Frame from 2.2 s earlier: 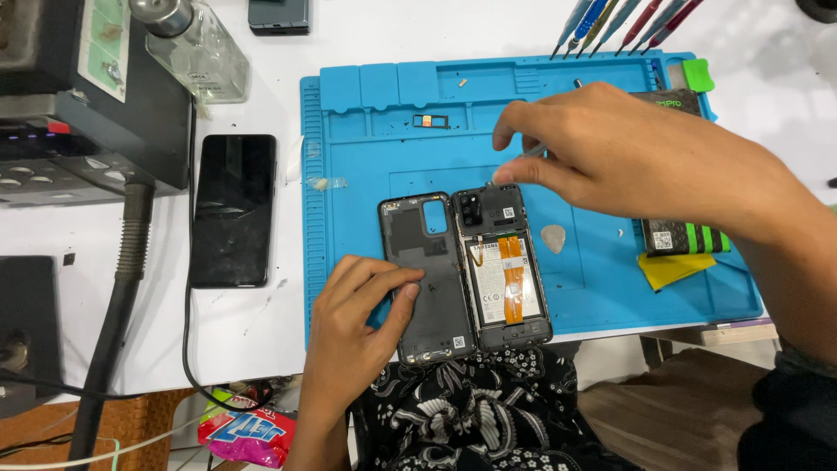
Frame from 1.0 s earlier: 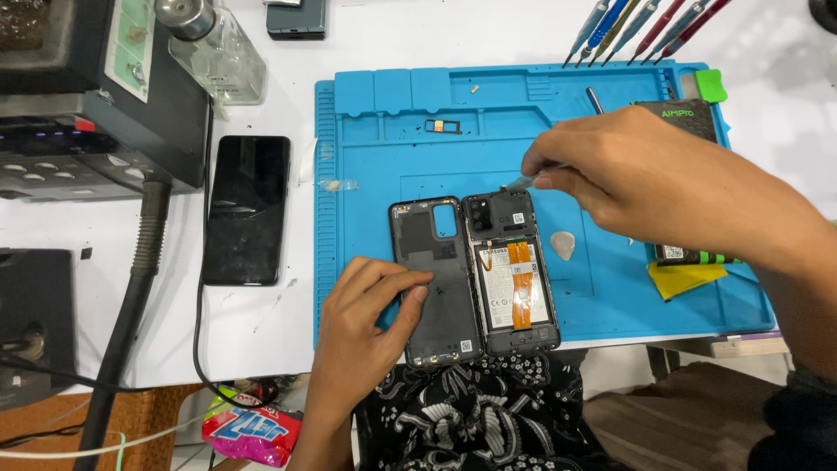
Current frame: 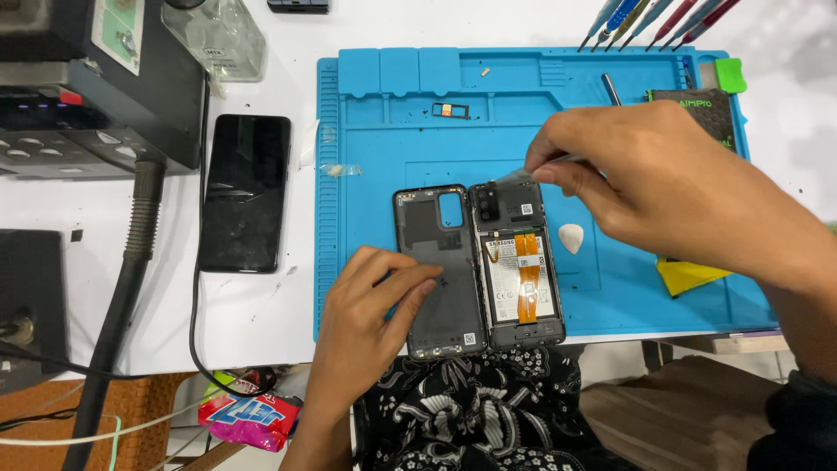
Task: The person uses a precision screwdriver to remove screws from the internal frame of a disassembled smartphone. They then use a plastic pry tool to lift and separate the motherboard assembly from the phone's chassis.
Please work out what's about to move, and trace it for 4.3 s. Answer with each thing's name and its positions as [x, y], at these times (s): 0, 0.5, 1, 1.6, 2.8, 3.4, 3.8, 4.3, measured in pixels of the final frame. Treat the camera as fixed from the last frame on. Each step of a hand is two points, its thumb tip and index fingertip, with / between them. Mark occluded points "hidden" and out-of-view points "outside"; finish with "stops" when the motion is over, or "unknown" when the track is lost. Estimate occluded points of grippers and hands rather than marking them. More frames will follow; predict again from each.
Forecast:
silver precision screwdriver: [526, 173] [512, 173] [509, 175] [501, 172] [502, 170] [495, 179] [508, 173] [521, 176]
left hand: [431, 283]/[439, 273] [429, 282]/[437, 270] [429, 281]/[434, 271] [429, 281]/[436, 269] [432, 279]/[439, 269] [432, 279]/[439, 269] [433, 282]/[440, 269] [429, 281]/[430, 249]
right hand: [544, 175]/[540, 171] [530, 170]/[529, 176] [529, 169]/[530, 175] [519, 155]/[507, 167] [520, 163]/[501, 172] [502, 179]/[511, 180] [536, 169]/[510, 176] [542, 167]/[533, 170]

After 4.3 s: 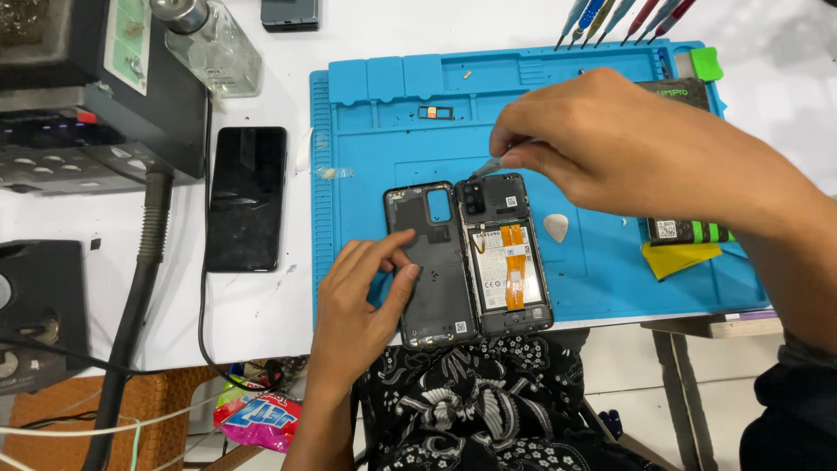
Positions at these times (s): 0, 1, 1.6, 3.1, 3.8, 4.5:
silver precision screwdriver: [494, 165] [582, 296] [601, 310] [581, 297] [570, 290] [572, 291]
left hand: [415, 267]/[415, 238] [425, 275]/[432, 262] [456, 308]/[450, 263] [505, 325]/[486, 264] [485, 315]/[463, 255] [441, 283]/[429, 241]
right hand: [512, 155]/[507, 158] [611, 298]/[590, 295] [631, 323]/[615, 311] [623, 304]/[604, 299] [649, 297]/[586, 296] [672, 302]/[585, 292]

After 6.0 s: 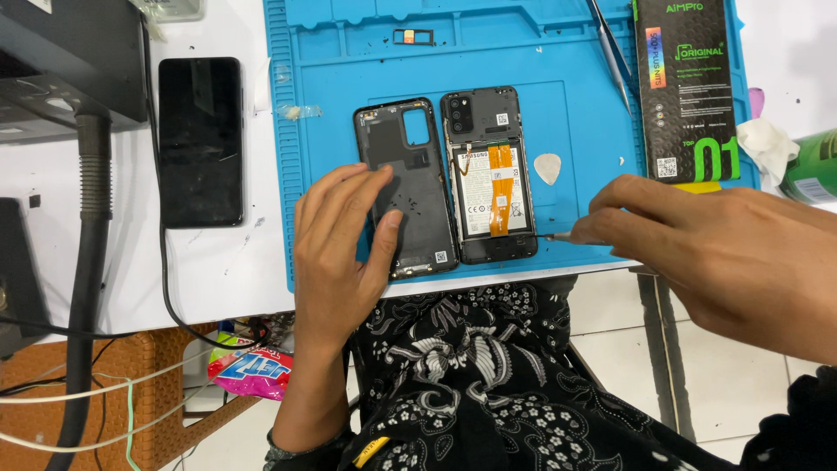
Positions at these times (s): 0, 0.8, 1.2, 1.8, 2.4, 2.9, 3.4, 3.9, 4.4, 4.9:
silver precision screwdriver: [568, 237] [578, 234] [495, 230] [558, 245] [546, 246] [533, 248] [532, 246] [548, 243] [531, 244] [538, 244]
left hand: [394, 213]/[390, 176] [421, 233]/[409, 200] [422, 244]/[413, 241] [407, 230]/[412, 230] [383, 217]/[395, 210] stops
right hand: [706, 253]/[583, 234] [616, 248]/[573, 233] [529, 239]/[488, 224] [595, 246]/[573, 241] [570, 262]/[565, 247] [581, 271]/[569, 265] [638, 238]/[570, 259] [557, 275]/[554, 247] [653, 259]/[546, 251] [617, 247]/[551, 248]

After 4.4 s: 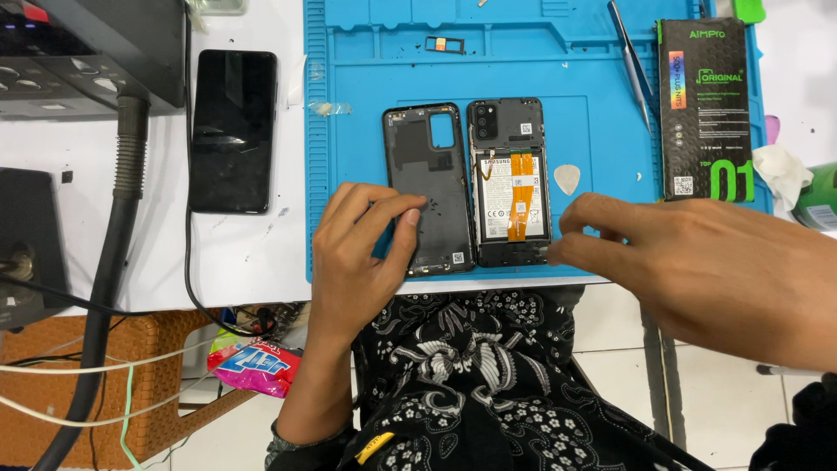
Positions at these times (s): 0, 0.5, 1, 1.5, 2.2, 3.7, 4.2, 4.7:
silver precision screwdriver: [548, 250] [555, 250] [562, 253] [566, 249] [559, 222] [524, 245] stops
left hand: [412, 208]/[424, 204] [411, 209]/[422, 204] [412, 208]/[424, 205] [411, 212]/[419, 193] [444, 236]/[444, 234] [439, 228]/[436, 214] stops
right hand: [667, 271]/[563, 257] [633, 257]/[568, 255] [586, 292]/[568, 253] [632, 261]/[573, 243] [582, 233]/[556, 217] [581, 255]/[548, 251] [634, 247]/[553, 254] [654, 260]/[544, 251]

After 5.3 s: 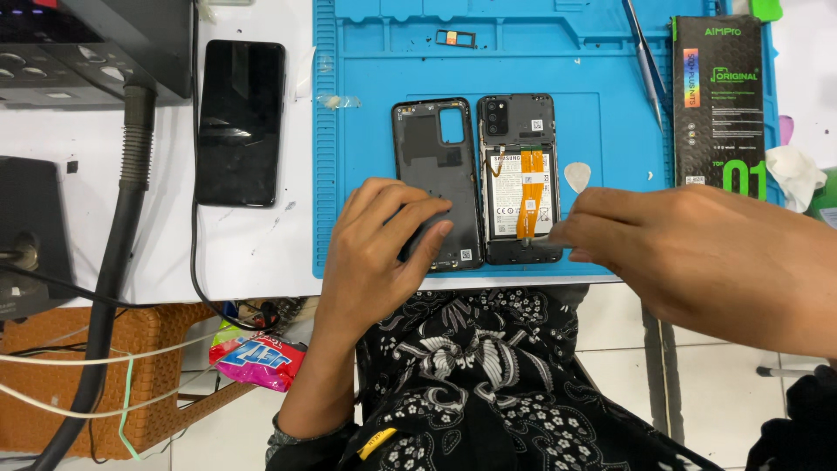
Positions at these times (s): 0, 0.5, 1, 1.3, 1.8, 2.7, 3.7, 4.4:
silver precision screwdriver: [549, 241] [527, 233] [530, 239] [527, 238] [496, 247] hidden hidden [516, 245]
left hand: [448, 222]/[445, 211] [468, 243]/[457, 242] [445, 223]/[448, 213] [442, 217]/[445, 208] [442, 214]/[445, 205] [445, 213]/[448, 204] [442, 218]/[448, 204] [439, 214]/[443, 201]
right hand: [655, 256]/[572, 250] [557, 238]/[520, 223] [575, 247]/[546, 237] [558, 253]/[546, 243] [582, 254]/[571, 276] [531, 277]/[542, 258] [594, 255]/[528, 259] [533, 285]/[583, 274]

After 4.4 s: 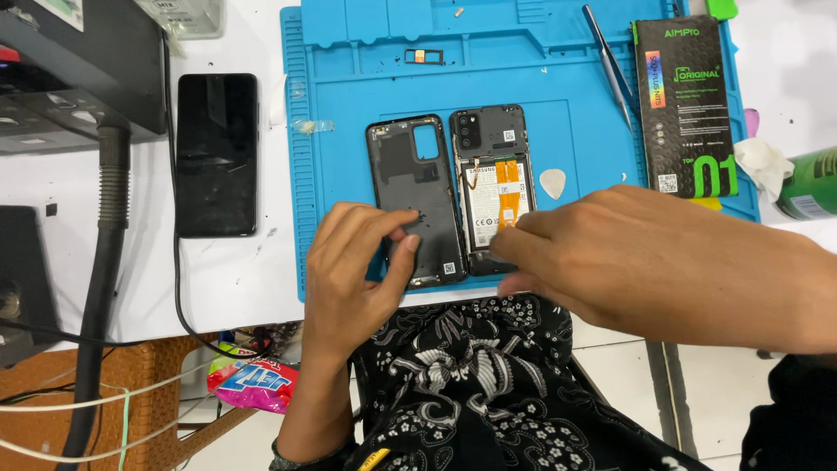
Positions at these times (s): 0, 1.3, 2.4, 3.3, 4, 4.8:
silver precision screwdriver: [492, 258] [568, 272] [586, 270] [575, 266] [561, 263] [572, 268]
left hand: [413, 233]/[416, 220] [431, 249]/[433, 247] [435, 249]/[435, 242] [422, 239]/[431, 217] [432, 243]/[431, 227] [422, 235]/[429, 222]
right hand: [511, 296]/[559, 282] [615, 278]/[596, 277] [595, 299]/[601, 267] [588, 290]/[627, 283] [662, 305]/[590, 278] [619, 314]/[586, 271]

